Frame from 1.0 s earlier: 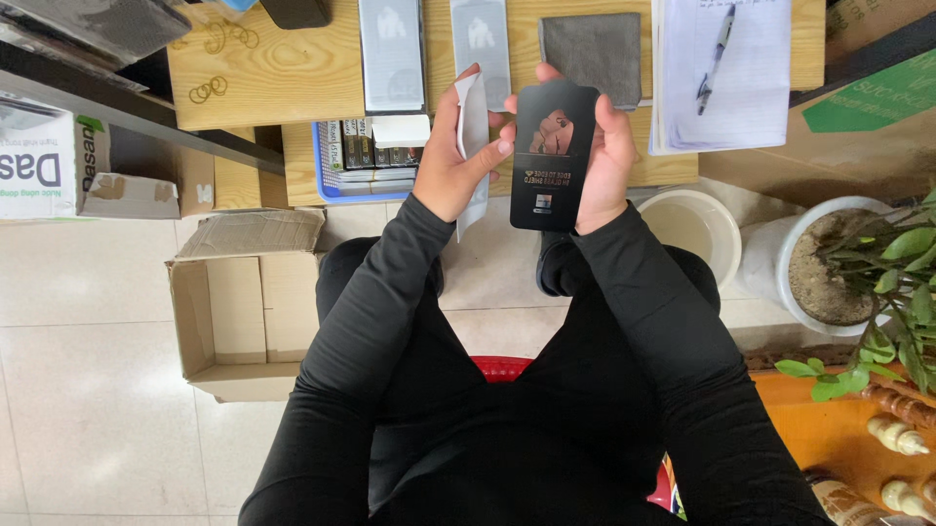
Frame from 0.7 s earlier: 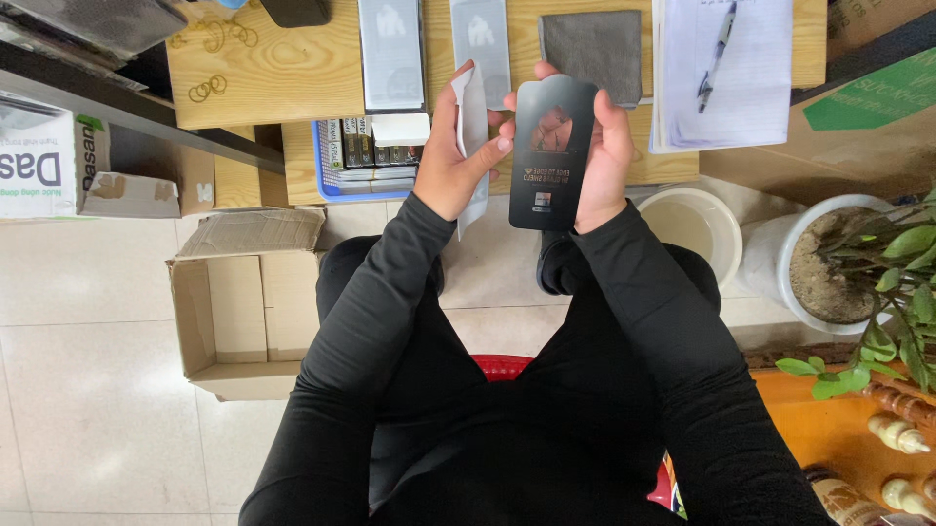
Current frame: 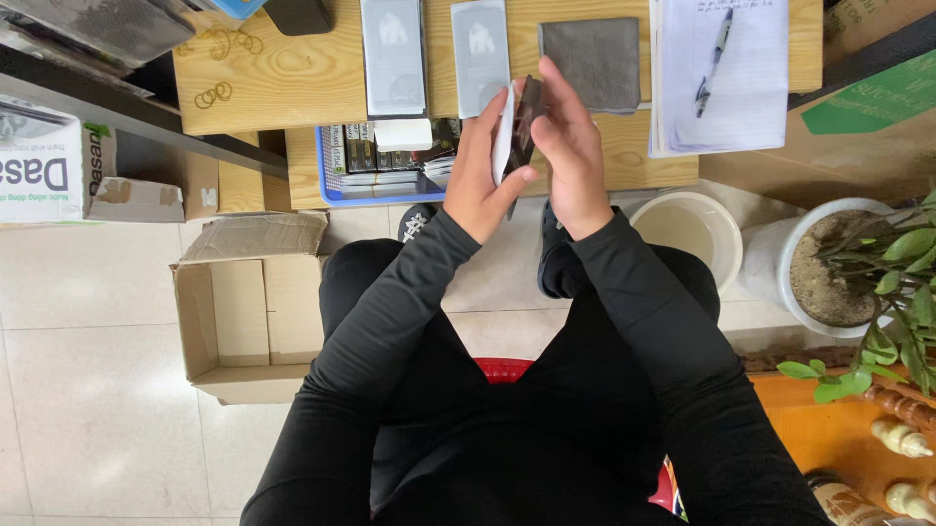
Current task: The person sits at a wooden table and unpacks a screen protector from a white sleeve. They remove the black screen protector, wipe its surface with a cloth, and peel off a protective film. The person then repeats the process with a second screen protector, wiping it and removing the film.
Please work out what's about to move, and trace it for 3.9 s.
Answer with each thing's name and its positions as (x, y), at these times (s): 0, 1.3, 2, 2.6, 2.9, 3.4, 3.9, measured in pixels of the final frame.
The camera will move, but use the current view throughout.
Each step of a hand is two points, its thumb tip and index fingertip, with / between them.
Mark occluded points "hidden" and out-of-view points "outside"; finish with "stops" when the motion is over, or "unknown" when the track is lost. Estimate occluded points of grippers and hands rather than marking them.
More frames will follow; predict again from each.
black screen protector: (521, 143) (499, 148) (500, 151) (501, 153) (503, 148) (524, 147) (545, 146)
white paper sleeve: (502, 146) (462, 177) (460, 182) (461, 182) (464, 177) (513, 141) (498, 167)
left hand: (531, 176)/(502, 101) (462, 143)/(533, 145) (463, 143)/(526, 137) (463, 150)/(533, 151) (468, 148)/(533, 147) (515, 163)/(531, 115) (491, 142)/(500, 119)
right hand: (539, 126)/(543, 72) (543, 139)/(549, 90) (543, 137)/(547, 90) (544, 145)/(552, 96) (546, 135)/(553, 87) (529, 138)/(544, 89) (569, 120)/(558, 78)

